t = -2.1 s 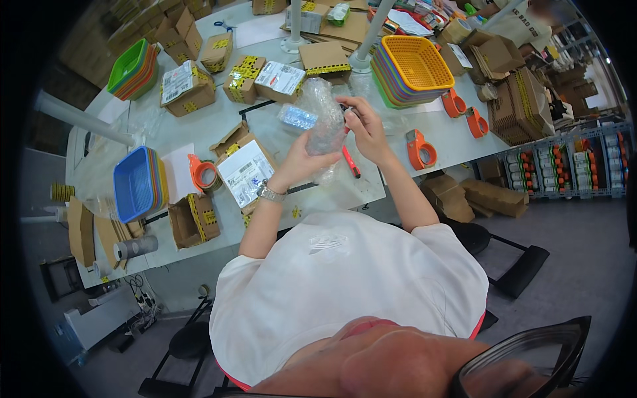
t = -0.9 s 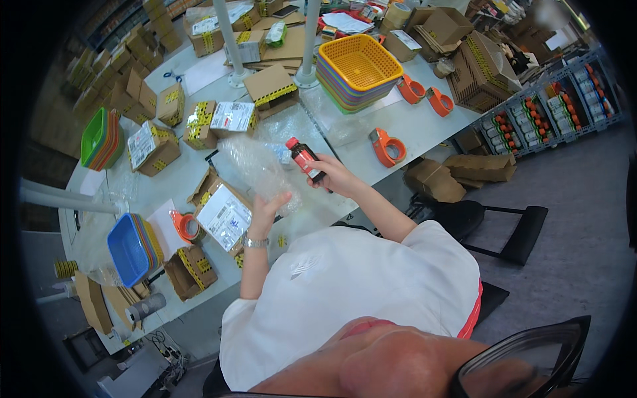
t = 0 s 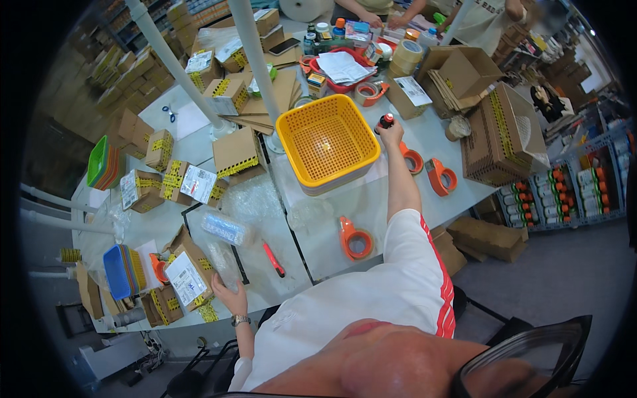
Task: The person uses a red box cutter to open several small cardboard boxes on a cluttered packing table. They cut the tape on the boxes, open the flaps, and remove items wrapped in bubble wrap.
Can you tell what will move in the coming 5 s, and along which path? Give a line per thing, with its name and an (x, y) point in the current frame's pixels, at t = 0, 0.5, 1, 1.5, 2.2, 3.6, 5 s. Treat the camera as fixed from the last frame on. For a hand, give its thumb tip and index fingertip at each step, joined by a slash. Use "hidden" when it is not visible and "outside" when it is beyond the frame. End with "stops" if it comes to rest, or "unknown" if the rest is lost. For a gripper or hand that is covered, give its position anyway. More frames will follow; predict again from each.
small clear bubble wrap sleeve: (223, 264) (225, 263) (212, 253) stops
red box cutter: (274, 259) (274, 259) (274, 259) (274, 259) (282, 251) (305, 254) (252, 244)
blue and white Osteocare carton: (225, 228) (225, 228) (225, 228) (225, 228) (225, 228) (235, 232) (241, 255)
large clear bubble wrap sleeve: (226, 228) (226, 228) (226, 228) (226, 228) (226, 228) (238, 231) (244, 256)
left hand: (237, 282)/(216, 273) (231, 278)/(215, 270) (167, 362)/(153, 331) unknown
right hand: (377, 126)/(388, 120) (371, 129)/(388, 120) (361, 206)/(370, 195) (280, 252)/(284, 242) (289, 263)/(291, 250) (308, 258)/(309, 258) (257, 254)/(250, 238)

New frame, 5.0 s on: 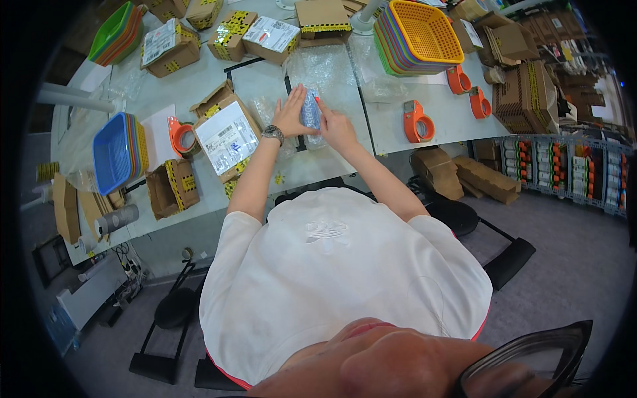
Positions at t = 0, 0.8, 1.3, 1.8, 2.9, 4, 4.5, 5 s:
red box cutter: (320, 105) (357, 135) (341, 112) (339, 106) (326, 102) (359, 113) (349, 113) (349, 113)
left hand: (316, 136)/(302, 87) (325, 117)/(294, 82) (310, 111)/(296, 116) (309, 112)/(299, 110) (323, 141)/(308, 90) (324, 110)/(294, 88) (306, 112)/(293, 103) (310, 114)/(297, 106)
right hand: (323, 118)/(319, 99) (357, 145)/(364, 127) (310, 128)/(320, 111) (319, 124)/(320, 114) (332, 110)/(330, 92) (358, 124)/(360, 110) (309, 119)/(318, 105) (311, 117)/(314, 107)

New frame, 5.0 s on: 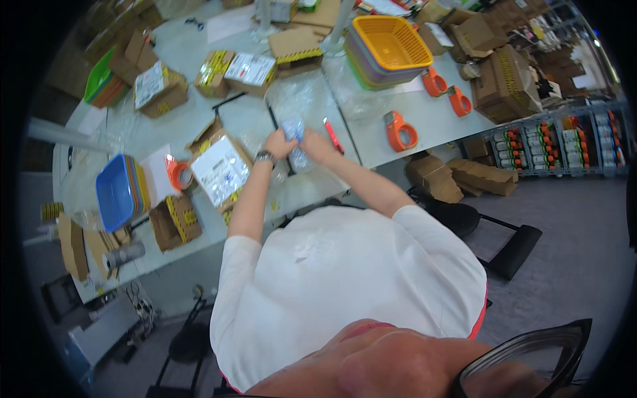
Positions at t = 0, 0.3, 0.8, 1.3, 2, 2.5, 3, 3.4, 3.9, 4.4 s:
red box cutter: (333, 136) (333, 136) (333, 136) (331, 129) (305, 140) (332, 154) (311, 125) (300, 128) (322, 124) (306, 132)
right hand: (298, 142)/(300, 133) (302, 142)/(309, 132) (304, 143)/(303, 128) (329, 140)/(334, 129) (310, 151)/(305, 134) (338, 159)/(332, 142) (301, 142)/(315, 124) (301, 140)/(304, 122) (320, 132)/(322, 125) (309, 137)/(307, 126)

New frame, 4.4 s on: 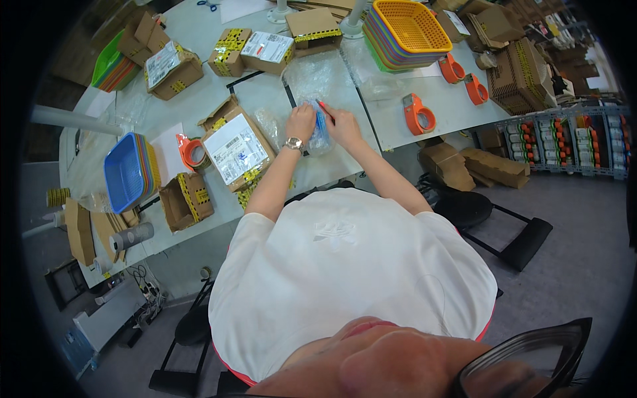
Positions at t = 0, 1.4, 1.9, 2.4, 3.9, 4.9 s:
blue and white Osteocare carton: (318, 126) (317, 128) (315, 123) (317, 127) (335, 148) (356, 184)
large clear bubble wrap sleeve: (318, 129) (317, 130) (316, 125) (318, 129) (332, 141) (350, 178)
left hand: (315, 112)/(311, 110) (306, 108)/(305, 99) (301, 108)/(300, 101) (310, 106)/(303, 94) (304, 123)/(310, 119) (351, 159)/(352, 136)
right hand: (327, 116)/(324, 105) (316, 114)/(318, 93) (322, 105)/(317, 96) (313, 112)/(318, 88) (349, 132)/(367, 115) (367, 165)/(391, 142)

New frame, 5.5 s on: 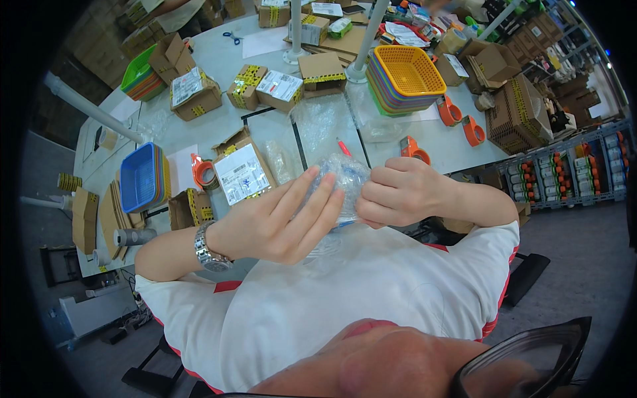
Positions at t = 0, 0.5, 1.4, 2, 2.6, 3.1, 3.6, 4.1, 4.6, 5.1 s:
blue and white Osteocare carton: (338, 199) (325, 177) (343, 214) (336, 165) (339, 199) (334, 200) (326, 200) (322, 196) (329, 206) (328, 198)
large clear bubble wrap sleeve: (336, 194) (326, 170) (341, 217) (333, 151) (335, 192) (331, 193) (327, 192) (321, 187) (314, 196) (313, 206)
left hand: (319, 209)/(327, 188) (294, 162)/(299, 148) (306, 217)/(306, 211) (325, 145)/(319, 137) (320, 166)/(327, 161) (325, 169)/(325, 156) (328, 193)/(330, 157) (317, 173)/(311, 169) (303, 175)/(314, 174) (311, 168)/(324, 173)
right hand: (357, 208)/(378, 201) (350, 163)/(363, 160) (357, 234)/(340, 194) (346, 148)/(346, 123) (353, 163)/(346, 170) (342, 174)/(333, 164) (340, 172)/(332, 169) (334, 156)/(324, 160) (333, 164)/(317, 174) (323, 202)/(327, 167)

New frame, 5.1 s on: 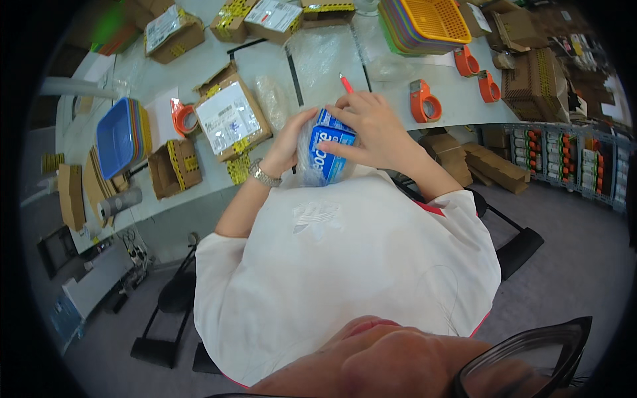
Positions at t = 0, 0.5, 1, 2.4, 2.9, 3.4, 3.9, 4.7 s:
blue and white Osteocare carton: (330, 147) (345, 140) (422, 114) (392, 132) (433, 144) (457, 180) (438, 152) (456, 139)
large clear bubble wrap sleeve: (311, 154) (319, 132) (379, 108) (379, 117) (411, 143) (386, 183) (418, 158) (417, 136)
left hand: (310, 110)/(326, 116) (306, 136)/(326, 124) (364, 147)/(375, 90) (398, 121)/(375, 78) (383, 159)/(415, 100) (347, 180)/(346, 177) (396, 161)/(404, 127) (401, 136)/(395, 112)
right hand: (325, 155)/(331, 112) (351, 155)/(354, 113) (429, 144)/(443, 94) (415, 140)/(401, 113) (443, 148)/(432, 120) (485, 187)/(472, 147) (445, 181)/(412, 132) (471, 140)/(477, 119)

